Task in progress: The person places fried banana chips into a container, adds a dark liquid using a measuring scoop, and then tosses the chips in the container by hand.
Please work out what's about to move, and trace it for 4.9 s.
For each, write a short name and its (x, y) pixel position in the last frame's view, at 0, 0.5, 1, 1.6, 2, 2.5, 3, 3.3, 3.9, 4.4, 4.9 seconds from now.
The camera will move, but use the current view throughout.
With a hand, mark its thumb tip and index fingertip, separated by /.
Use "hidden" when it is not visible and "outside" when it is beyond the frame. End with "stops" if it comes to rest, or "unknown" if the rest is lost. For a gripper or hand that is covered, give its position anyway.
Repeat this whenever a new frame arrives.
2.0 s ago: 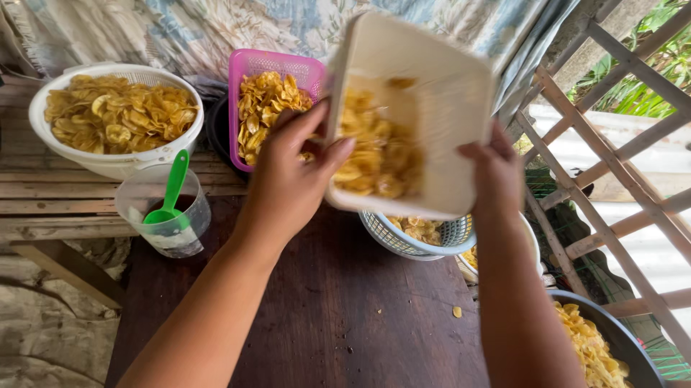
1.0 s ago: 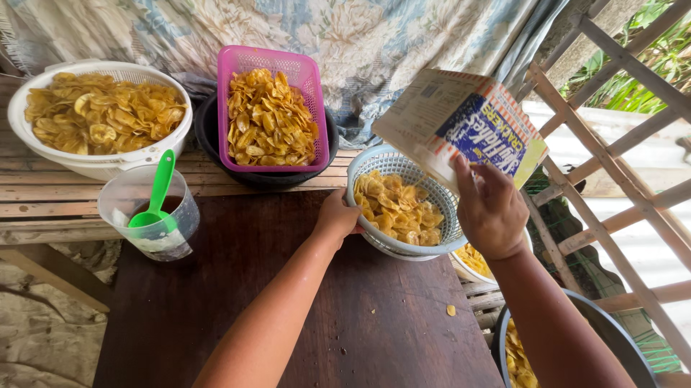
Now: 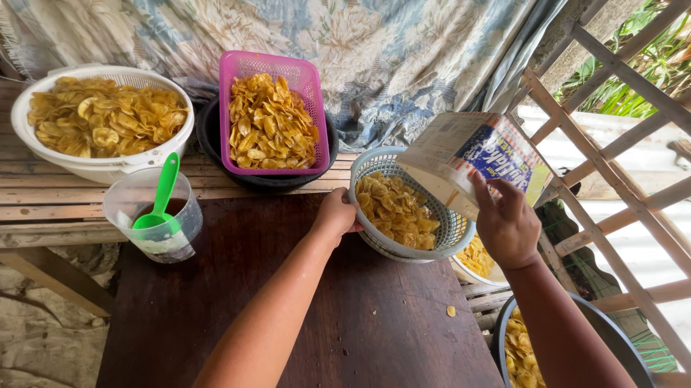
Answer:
white square plastic tub: (475, 164) (483, 164) (481, 164) (486, 169) (327, 183) (283, 245) (288, 247) (291, 246) (292, 246) (295, 243) (295, 241)
handful of banana chips: hidden hidden hidden hidden hidden hidden hidden hidden hidden (492, 234) (519, 213)
left hand: (358, 202)/(357, 194) (356, 206)/(359, 196) (357, 207)/(359, 196) (350, 186)/(332, 169) (264, 207)/(253, 181) (237, 260)/(224, 239) (242, 262)/(226, 241) (245, 259)/(231, 237) (246, 259)/(227, 237) (250, 252)/(227, 235) (249, 247)/(229, 226)
right hand: (491, 192)/(474, 173) (507, 198)/(492, 171) (506, 199)/(489, 171) (531, 197)/(549, 147) (397, 178)/(402, 145) (476, 216)/(493, 225) (438, 252)/(456, 231) (446, 257)/(473, 237) (454, 253)/(475, 237) (485, 228)/(490, 227) (513, 197)/(512, 200)

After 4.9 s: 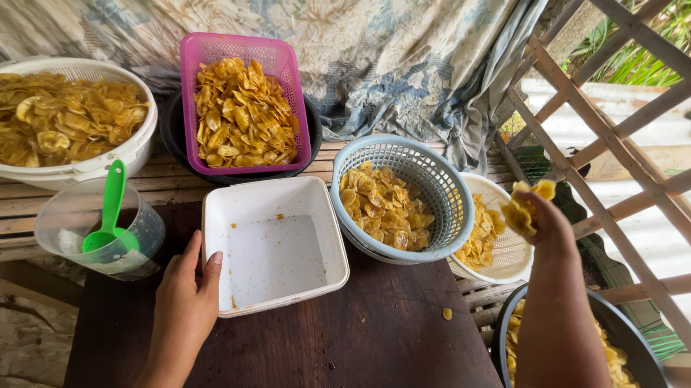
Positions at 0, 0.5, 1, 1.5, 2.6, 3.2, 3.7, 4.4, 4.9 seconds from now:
handful of banana chips: (526, 207) (320, 207) (265, 260) (265, 260) (265, 260) (265, 260) (265, 260) hidden hidden
handful of banana chips: hidden hidden hidden hidden hidden (498, 234) (510, 146) (269, 255) (269, 255)
left hand: (219, 255)/(199, 232) (224, 247)/(210, 226) (199, 256)/(185, 233) (208, 256)/(196, 233) stops
right hand: (519, 191)/(518, 193) (299, 199)/(307, 183) (415, 167)/(404, 154) (442, 244)/(455, 210) (445, 251)/(455, 239) (491, 225)/(496, 218) (509, 142)/(501, 115) (402, 177)/(393, 163) (434, 245)/(452, 231)

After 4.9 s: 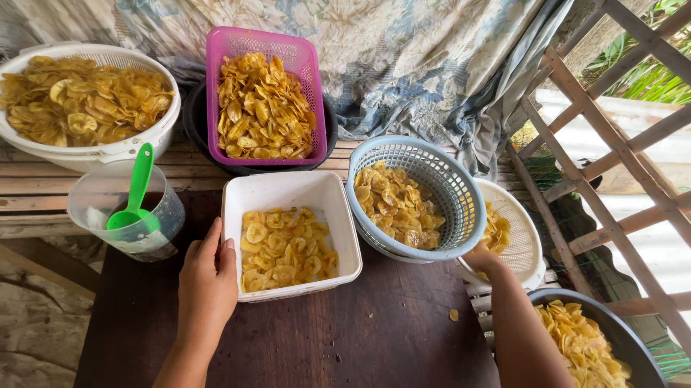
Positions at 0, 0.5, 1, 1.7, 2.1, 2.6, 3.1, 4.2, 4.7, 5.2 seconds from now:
white square plastic tub: (290, 234) (293, 231) (286, 236) (257, 255) (145, 259) stops
green measuring scoop: (134, 205) (134, 205) (134, 205) (134, 205) (134, 205) (141, 199) (141, 212) (149, 199) (177, 177) (277, 207)
clear plastic measuring jug: (127, 211) (127, 211) (127, 211) (127, 211) (127, 211) (146, 206) stops
handful of banana chips: hidden (491, 243) (535, 187) (274, 249) (274, 249) hidden hidden hidden hidden hidden
left hand: (230, 244)/(219, 222) (229, 244)/(219, 222) (230, 244)/(217, 221) (229, 240)/(215, 219) (59, 217)/(46, 206) (82, 178)/(84, 175) (79, 180)/(77, 177) (88, 195)/(72, 186) (92, 199)/(95, 190) (93, 201)/(92, 191)
right hand: (442, 248)/(460, 235) (474, 244)/(496, 232) (526, 189)/(534, 171) (287, 218)/(291, 206) (261, 229)/(278, 220) (144, 145)/(149, 122) (155, 193)/(163, 191) (192, 171)/(198, 182) (248, 162)/(243, 169) (316, 207)/(312, 196)

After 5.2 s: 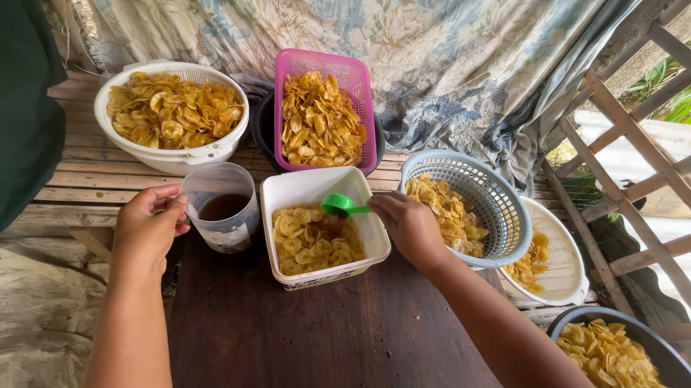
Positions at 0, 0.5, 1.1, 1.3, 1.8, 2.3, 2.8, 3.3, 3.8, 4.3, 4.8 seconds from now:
green measuring scoop: (345, 207) (223, 195) (226, 202) (230, 194) (301, 189) (288, 166) (217, 218) (233, 197) (322, 192) (329, 178) (233, 209)
left hand: (186, 199)/(184, 191) (187, 199)/(183, 192) (189, 197)/(186, 191) (187, 196)/(184, 190) (182, 200)/(180, 192) (182, 201)/(180, 195) (180, 202)/(175, 194) (182, 202)/(175, 192) (183, 204)/(176, 194) (182, 205)/(176, 196) (171, 194)/(170, 190)
right hand: (376, 209)/(372, 199) (239, 176)/(242, 173) (258, 171)/(260, 175) (277, 171)/(276, 178) (348, 174)/(344, 179) (328, 164)/(327, 155) (213, 205)/(219, 203) (276, 175)/(276, 185) (368, 179)/(360, 183) (367, 178)/(363, 171) (316, 197)/(324, 175)

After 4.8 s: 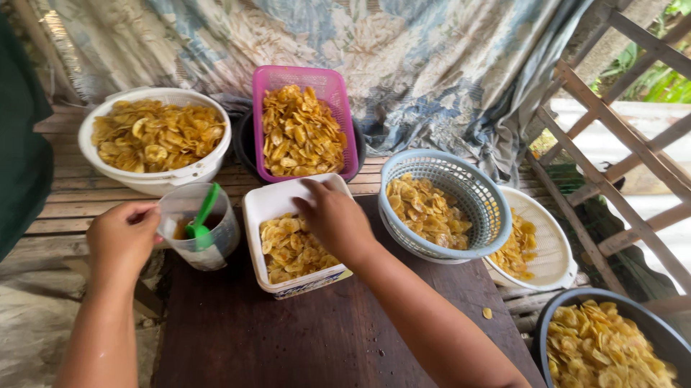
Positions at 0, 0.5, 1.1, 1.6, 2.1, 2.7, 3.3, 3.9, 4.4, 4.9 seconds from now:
white square plastic tub: (302, 235) (306, 231) (317, 240) (321, 235) (326, 237) (323, 226) (328, 229) (327, 242) stops
clear plastic measuring jug: (200, 226) (218, 232) stops
left hand: (157, 208)/(156, 205) (257, 257)/(249, 244) (267, 264)/(259, 246) (265, 255)/(262, 238) (267, 259)/(266, 244) (265, 255)/(262, 236) (270, 265)/(267, 243) (268, 266)/(266, 245) (266, 273)/(265, 251) (264, 268)/(264, 247)
right hand: (297, 201)/(304, 179) (359, 235)/(362, 199) (378, 248)/(377, 212) (381, 243)/(379, 208) (384, 251)/(383, 216) (385, 248)/(386, 211) (387, 256)/(388, 219) stops

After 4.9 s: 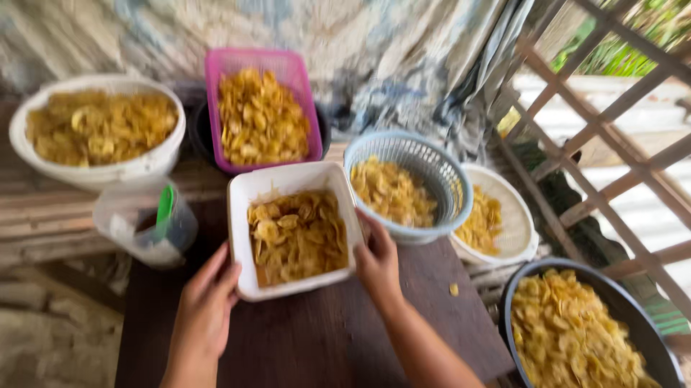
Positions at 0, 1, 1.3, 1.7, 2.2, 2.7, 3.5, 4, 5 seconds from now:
left hand: (235, 259)/(235, 239) (234, 260)/(235, 236) (236, 261)/(235, 238) (237, 268)/(235, 247) (233, 274)/(232, 251) (236, 270)/(235, 245) (227, 272)/(227, 247) (239, 264)/(239, 242) (235, 278)/(233, 254)
right hand: (358, 243)/(357, 208) (359, 249)/(360, 213) (362, 246)/(363, 209) (365, 256)/(365, 219) (361, 253)/(361, 217) (363, 254)/(363, 217) (356, 257)/(356, 218) (364, 251)/(364, 216) (362, 263)/(363, 227)

